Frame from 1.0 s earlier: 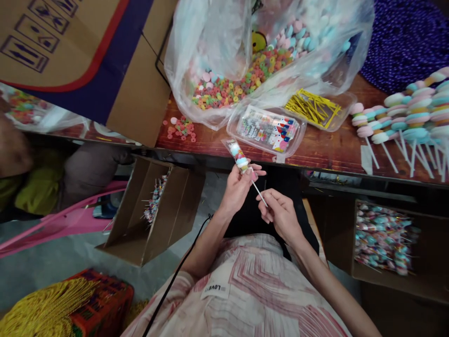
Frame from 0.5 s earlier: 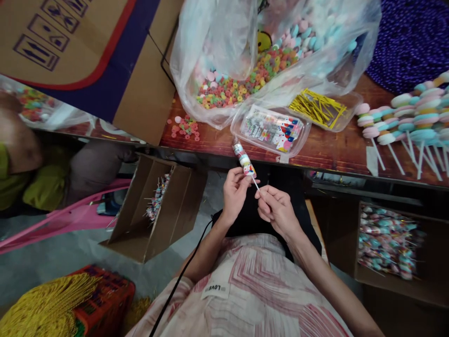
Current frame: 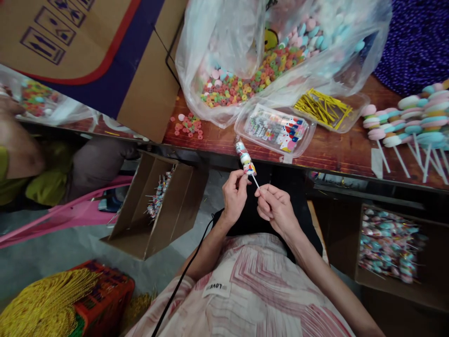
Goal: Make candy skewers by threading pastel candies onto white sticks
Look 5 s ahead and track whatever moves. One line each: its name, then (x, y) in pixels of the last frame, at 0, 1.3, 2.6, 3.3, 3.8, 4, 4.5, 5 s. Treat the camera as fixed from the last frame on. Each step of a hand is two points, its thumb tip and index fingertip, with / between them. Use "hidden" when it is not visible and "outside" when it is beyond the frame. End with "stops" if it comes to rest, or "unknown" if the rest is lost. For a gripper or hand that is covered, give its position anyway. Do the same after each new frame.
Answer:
wrapped pastel candy skewer: (246, 160) (240, 164) (242, 158) (260, 140) (268, 138) (263, 137) (264, 135) (282, 142)
gold twist tie: hidden hidden hidden hidden hidden hidden (331, 113) (276, 163)
left hand: (245, 175)/(248, 176) (253, 175)/(257, 174) (258, 176)/(264, 170) (263, 156)/(258, 161) (264, 155)/(263, 157) (260, 156)/(256, 156) (262, 157)/(255, 159) (277, 161)/(269, 162)
right hand: (260, 188)/(257, 196) (253, 190)/(253, 200) (257, 176)/(253, 190) (329, 109)/(323, 112) (334, 105)/(327, 110) (335, 104)/(329, 107) (329, 107)/(339, 99) (278, 164)/(279, 170)

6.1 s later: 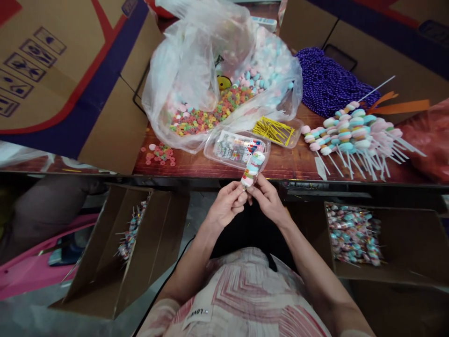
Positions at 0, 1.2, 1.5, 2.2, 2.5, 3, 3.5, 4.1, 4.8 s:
wrapped pastel candy skewer: (252, 170) (253, 172) (268, 192) (355, 217) hidden hidden hidden hidden hidden
clear printed candy wrapper: hidden hidden hidden hidden (249, 152) (245, 148) (257, 169) (262, 183) (269, 180)
left hand: (249, 186)/(245, 190) (254, 187)/(255, 183) (256, 194)/(263, 211) (301, 215)/(303, 215) (247, 158)/(247, 156) (243, 155)/(242, 157) (262, 170)/(259, 174) (270, 181)/(262, 189) (270, 174)/(260, 176)
right hand: (246, 188)/(248, 190) (257, 191)/(253, 197) (275, 197)/(271, 204) (336, 230)/(329, 231) (329, 215)/(329, 215) (277, 196)/(273, 195) (274, 168)/(271, 174) (284, 180)/(285, 199) (286, 184)/(294, 202)

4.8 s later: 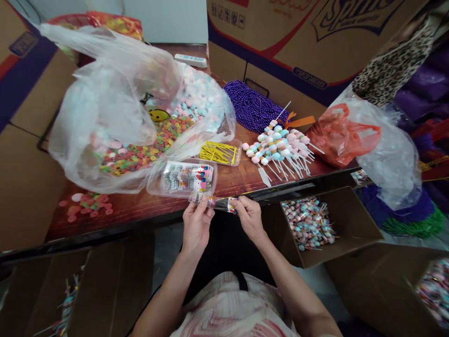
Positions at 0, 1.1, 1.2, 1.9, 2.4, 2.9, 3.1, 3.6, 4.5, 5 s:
clear printed candy wrapper: (214, 201) (201, 189) (199, 193) (194, 199) (193, 204) (183, 200) (183, 201) (184, 205) (184, 204) (187, 203)
pastel candy skewer: hidden (231, 172) (221, 177) (213, 184) (215, 184) (222, 202) (221, 207) (216, 214) (209, 213) (204, 217)
left hand: (212, 197)/(206, 199) (190, 187)/(189, 188) (189, 190)/(189, 189) (187, 197)/(189, 195) (178, 198)/(183, 200) (167, 194)/(172, 200) (167, 194)/(171, 199) (170, 194)/(176, 199) (186, 201)/(191, 201) (187, 204)/(192, 203)
right hand: (231, 200)/(242, 215) (240, 188)/(242, 193) (230, 192)/(233, 198) (221, 201)/(227, 204) (223, 198)/(228, 203) (236, 214)/(235, 220) (237, 217)/(236, 222) (237, 221)/(235, 225) (226, 220)/(226, 225) (215, 228)/(220, 236)

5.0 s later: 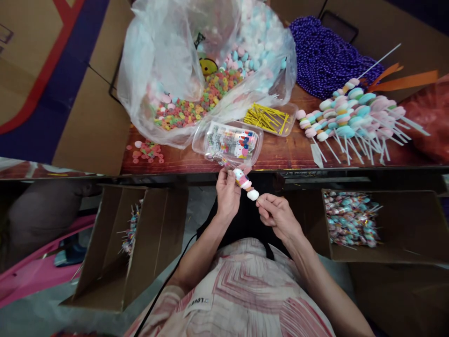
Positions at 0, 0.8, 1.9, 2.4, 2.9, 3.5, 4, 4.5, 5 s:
clear printed candy wrapper: (232, 168) (229, 166) (232, 165) (228, 164) (232, 162) (222, 171) (219, 174) (218, 172) (213, 174)
pastel candy skewer: (246, 185) (241, 183) (243, 184) (240, 180) (243, 177) (238, 186) (239, 190) (235, 188) (232, 189)
left hand: (233, 169)/(234, 170) (233, 169)/(233, 169) (239, 169)/(244, 170) (235, 166)/(242, 169) (246, 175)/(253, 176) (221, 161)/(229, 168) (216, 161)/(224, 170) (221, 167)/(227, 173) (211, 168)/(218, 172)
right hand: (257, 198)/(258, 207) (248, 198)/(244, 181) (249, 200)/(242, 186) (251, 198)/(248, 189) (254, 192)/(249, 197) (253, 198)/(251, 206) (257, 201)/(255, 208) (247, 201)/(243, 206) (245, 204)/(239, 204)

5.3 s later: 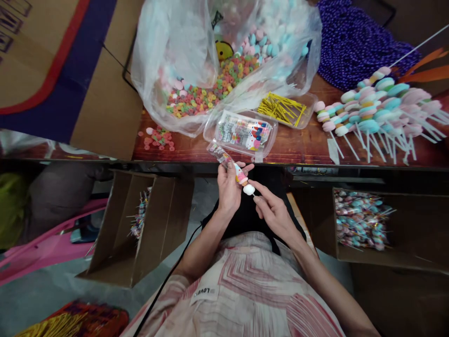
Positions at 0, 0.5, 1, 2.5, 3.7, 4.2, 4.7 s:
clear printed candy wrapper: (227, 161) (232, 163) (236, 162) (227, 166) (228, 168) (227, 166) (216, 162)
pastel candy skewer: (243, 181) (242, 183) (247, 179) (240, 179) (241, 180) (237, 176) (222, 168)
left hand: (231, 159)/(234, 164) (239, 162)/(240, 167) (246, 166)/(250, 170) (227, 159)/(235, 169) (230, 162)/(237, 173) (236, 167)/(239, 171) (225, 163)/(232, 168)
right hand: (256, 198)/(247, 182) (251, 200)/(242, 184) (255, 193)/(252, 181) (254, 192)/(250, 195) (255, 192)/(250, 195) (249, 191)/(246, 196) (244, 194)/(243, 203)

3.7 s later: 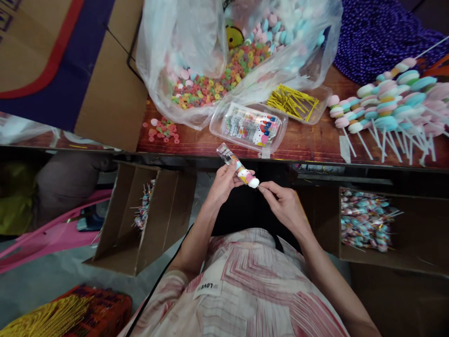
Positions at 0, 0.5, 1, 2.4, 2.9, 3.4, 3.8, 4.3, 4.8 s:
clear printed candy wrapper: (234, 163) (234, 161) (222, 156) (226, 160) (223, 160) (223, 147) (224, 134) (234, 126) (244, 131)
pastel candy skewer: (247, 176) (243, 171) (228, 163) (227, 161) (223, 160) (223, 147) (225, 136) (234, 128) (244, 133)
gold twist tie: hidden hidden hidden hidden hidden hidden hidden (305, 83) (243, 149)
left hand: (236, 157)/(243, 169) (243, 163)/(246, 167) (231, 158)/(239, 163) (234, 170)/(239, 167) (234, 168)/(240, 169) (230, 160)/(241, 157) (228, 150)/(229, 158) (234, 144)/(234, 152) (243, 149)/(237, 153)
right hand: (261, 189)/(256, 192) (255, 188)/(252, 192) (250, 191)/(248, 199) (242, 185)/(242, 193) (236, 187)/(237, 194) (234, 175)/(234, 192) (292, 104)/(285, 107) (304, 77)/(301, 80) (251, 148)/(255, 149)

